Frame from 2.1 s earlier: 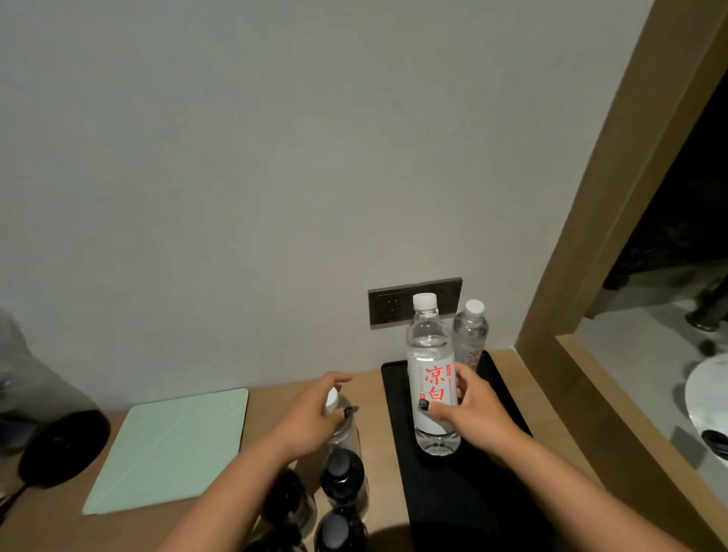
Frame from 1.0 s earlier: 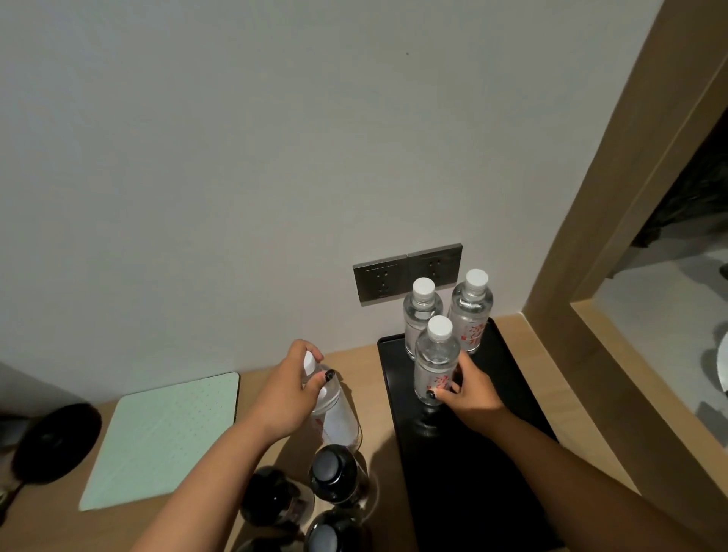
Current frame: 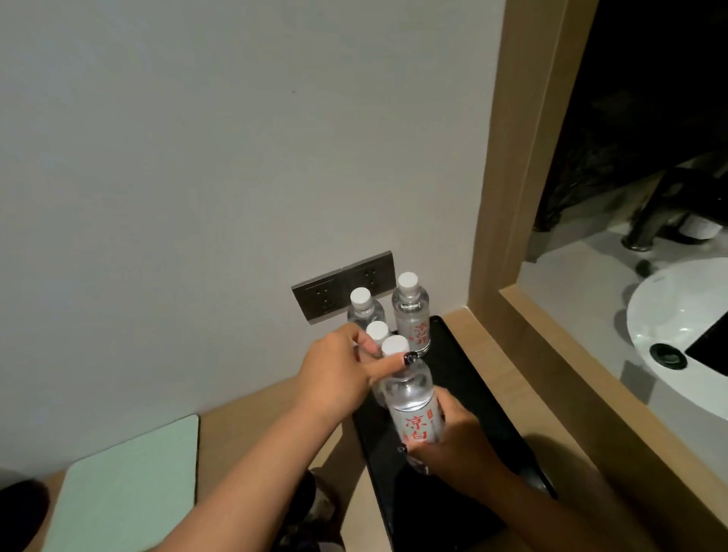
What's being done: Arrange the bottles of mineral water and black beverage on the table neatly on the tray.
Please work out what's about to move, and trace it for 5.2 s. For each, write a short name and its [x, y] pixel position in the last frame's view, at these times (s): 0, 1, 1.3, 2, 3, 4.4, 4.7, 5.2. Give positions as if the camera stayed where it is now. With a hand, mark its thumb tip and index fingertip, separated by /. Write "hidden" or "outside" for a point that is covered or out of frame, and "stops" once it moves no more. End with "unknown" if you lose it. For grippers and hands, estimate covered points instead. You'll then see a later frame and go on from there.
clear water bottle with white cap: [379, 353] [390, 363] [389, 363] [386, 364] stops
clear water bottle with white cap: [412, 404] [437, 347] [432, 345] stops
black beverage bottle: hidden hidden hidden hidden [227, 542] [300, 457] [373, 455] [408, 411]
left hand: [405, 356]/[375, 353] [386, 345]/[380, 315] [385, 346]/[379, 314] [383, 351]/[377, 309] [240, 528]/[235, 490] [276, 410]/[274, 376] [323, 401]/[321, 364] [339, 374]/[341, 353]
right hand: [402, 447]/[412, 394] [434, 379]/[432, 340] [428, 379]/[430, 340] [425, 379]/[429, 344] [312, 488]/[331, 439] [310, 504]/[316, 444] [368, 505]/[367, 442] [390, 450]/[405, 405]

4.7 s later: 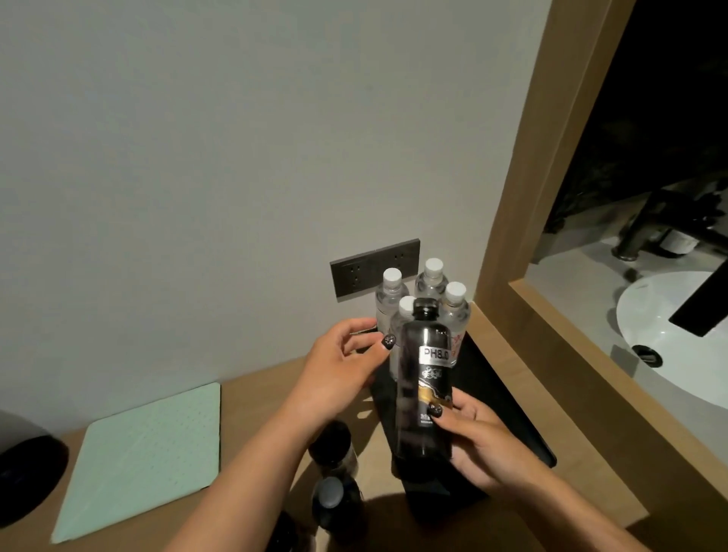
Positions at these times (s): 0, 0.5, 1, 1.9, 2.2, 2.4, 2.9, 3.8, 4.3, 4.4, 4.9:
black beverage bottle: [423, 389] [432, 375] [427, 382] [422, 384] [422, 384] [422, 384] [425, 383] [429, 382] [429, 380] [429, 380] [423, 381]
black beverage bottle: [333, 448] [333, 448] [333, 448] [335, 448] [329, 439] [341, 425] [435, 411] [479, 377] [469, 370] stops
left hand: [385, 340]/[380, 314] [385, 331]/[383, 316] [397, 330]/[397, 318] [343, 439]/[344, 406] [325, 416]/[327, 406] [326, 387]/[331, 373] [440, 380]/[442, 357] [433, 370]/[437, 344] [433, 369]/[434, 345] [433, 368]/[434, 344] [413, 379]/[404, 352]
right hand: [425, 421]/[409, 388] [414, 410]/[428, 372] [412, 406]/[422, 367] [418, 438]/[439, 407] [410, 442]/[432, 407] [389, 438]/[403, 392] [416, 460]/[434, 397] [468, 410]/[479, 382] [458, 399]/[468, 384] [458, 399]/[469, 380] [457, 422]/[480, 390]

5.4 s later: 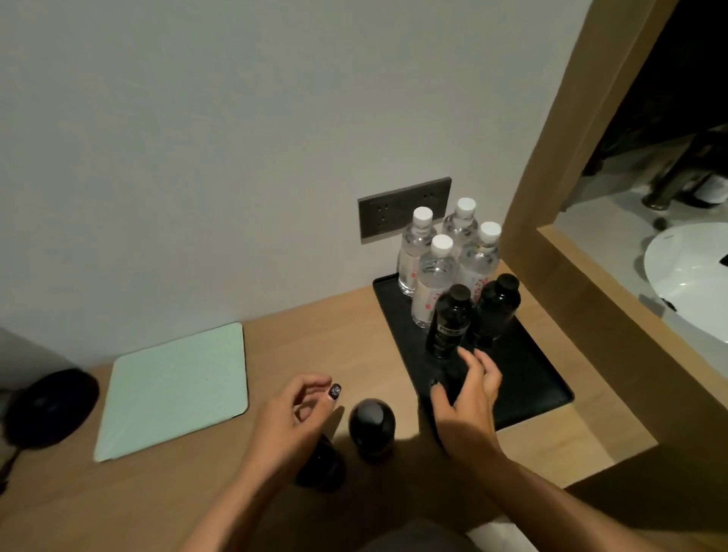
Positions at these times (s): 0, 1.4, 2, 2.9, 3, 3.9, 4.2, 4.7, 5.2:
black beverage bottle: [317, 460] [406, 487] [304, 469] [398, 374] [420, 374] [471, 362] [476, 358] [479, 355] [481, 354]
black beverage bottle: [372, 428] [372, 428] [373, 429] [490, 387] [510, 377] [555, 369] [539, 350] [522, 344] [524, 347]
left hand: [333, 396]/[335, 381] [395, 521]/[388, 481] [264, 471]/[274, 460] [411, 367]/[395, 333] [436, 367]/[421, 332] [501, 371]/[467, 328] [500, 359]/[473, 321] stops
right hand: [434, 385]/[456, 348] outside/[475, 531] [384, 436]/[368, 410] [503, 356]/[500, 340] [525, 348]/[520, 331] [571, 336]/[565, 323] [549, 324]/[545, 310] [532, 329]/[527, 309] [534, 334]/[520, 310]

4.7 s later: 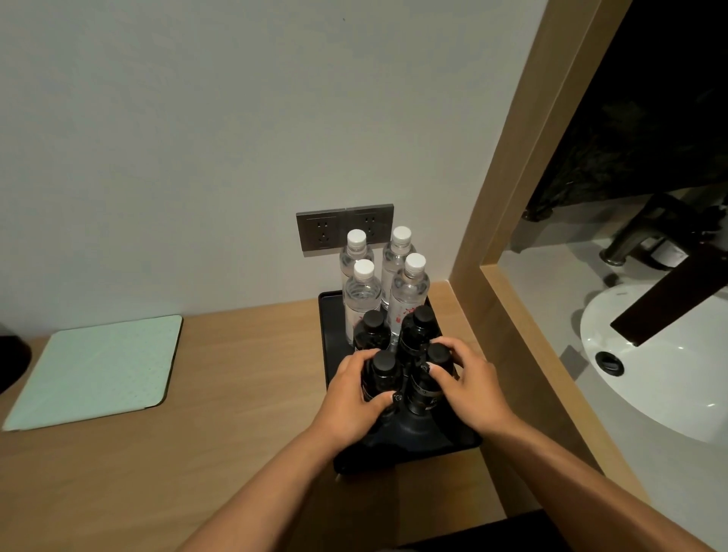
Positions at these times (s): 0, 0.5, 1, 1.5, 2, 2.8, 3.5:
black beverage bottle: [427, 380] [428, 383] [430, 381] [430, 381] [430, 381] [431, 383] [441, 389]
left hand: [394, 392]/[382, 347] [397, 393]/[382, 349] [384, 323]/[382, 305] [376, 330]/[377, 307] [365, 278]/[360, 247] [397, 363]/[386, 345] [394, 365]/[376, 341]
right hand: [430, 367]/[427, 346] [432, 372]/[423, 346] [419, 321]/[420, 295] [423, 324]/[411, 304] [423, 270]/[426, 240] [428, 360]/[423, 342] [441, 358]/[437, 320]

